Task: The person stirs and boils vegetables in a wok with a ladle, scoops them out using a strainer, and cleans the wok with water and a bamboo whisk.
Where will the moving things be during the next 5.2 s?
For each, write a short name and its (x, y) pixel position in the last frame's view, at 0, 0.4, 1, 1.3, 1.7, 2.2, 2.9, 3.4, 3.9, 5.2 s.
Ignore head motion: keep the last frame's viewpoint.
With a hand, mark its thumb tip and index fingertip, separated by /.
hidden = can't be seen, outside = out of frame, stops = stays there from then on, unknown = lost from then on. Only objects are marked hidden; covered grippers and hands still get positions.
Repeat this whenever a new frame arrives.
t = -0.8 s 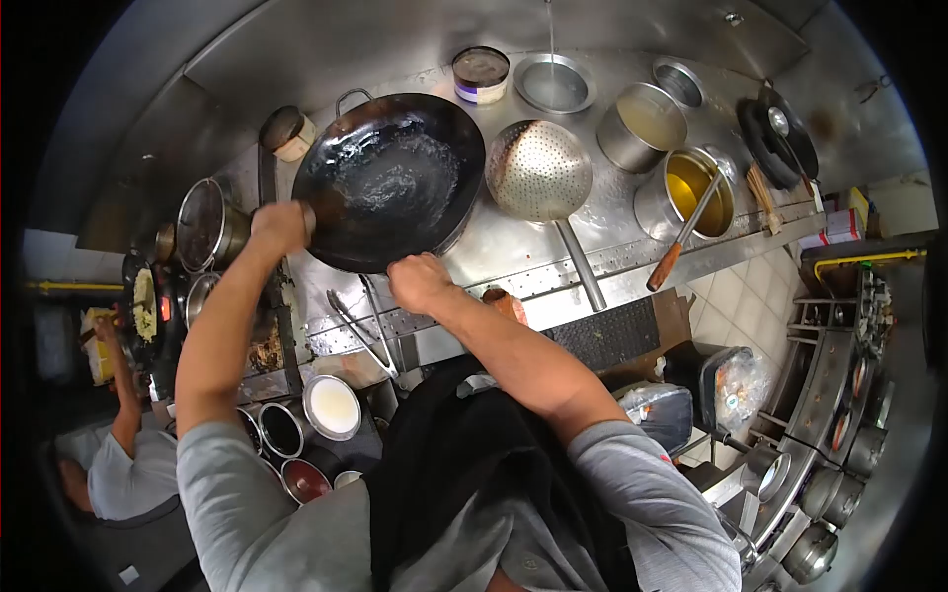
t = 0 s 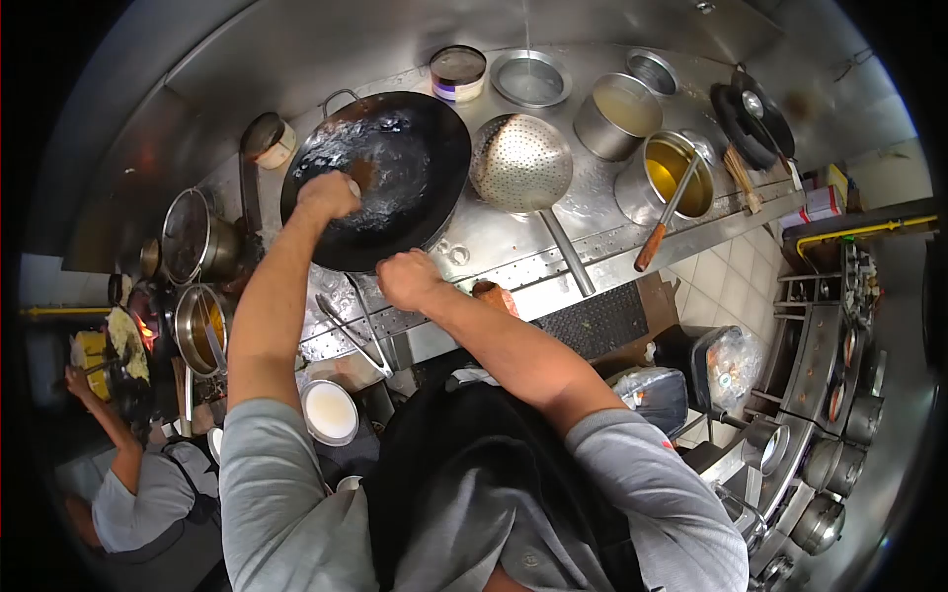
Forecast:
large black wok: (378, 181) (376, 182) (380, 183) (379, 179) (375, 177) (370, 179) (361, 181) (363, 183) (350, 242) (352, 215)
bamboo wok whisk: (357, 179) (305, 180) (330, 199) (355, 175) (379, 158) (404, 151) (370, 222) (277, 242) (273, 310) (313, 322)
left hand: (352, 204)/(347, 193) (299, 210)/(296, 207) (314, 216)/(313, 207) (347, 203)/(341, 192) (379, 191)/(367, 179) (396, 189)/(389, 173) (342, 252)/(352, 219) (258, 285)/(259, 261) (302, 344)/(277, 336) (361, 359)/(319, 344)
right hand: (386, 283)/(390, 281) (387, 283)/(387, 282) (392, 283)/(392, 281) (388, 285)/(396, 282) (388, 282)/(395, 279) (389, 281)/(396, 277) (387, 279)/(395, 274) (395, 278)/(398, 277) (395, 336)/(412, 330) (380, 309)/(392, 308)

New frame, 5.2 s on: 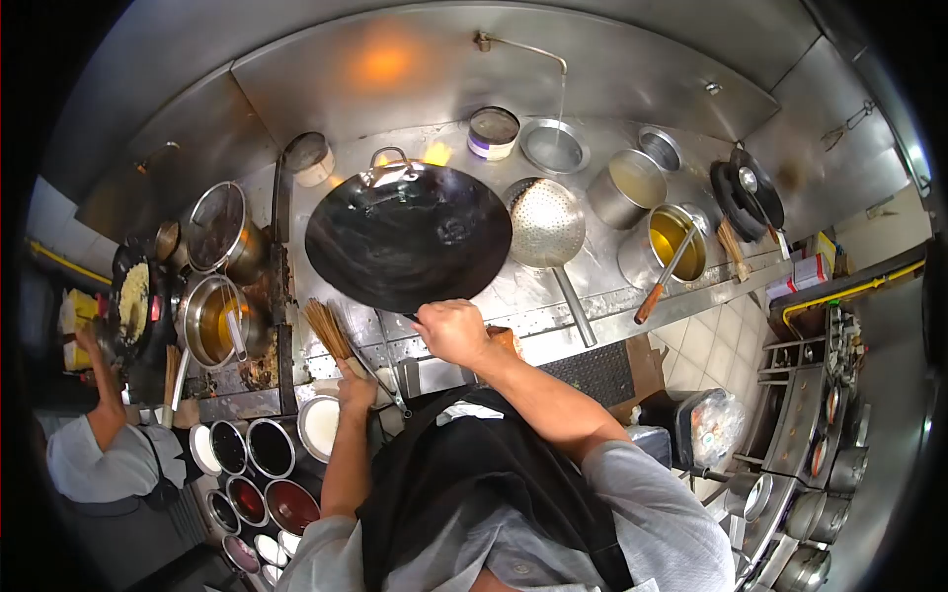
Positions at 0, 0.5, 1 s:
large black wok: (409, 237) (403, 211) (404, 208)
bamboo wok whisk: (332, 337) (245, 135) (423, 206)
left hand: (373, 381)/(333, 360) (270, 179)/(242, 162) (408, 254)/(400, 224)
right hand: (419, 326)/(431, 326) (409, 309)/(416, 304) (409, 307)/(416, 302)

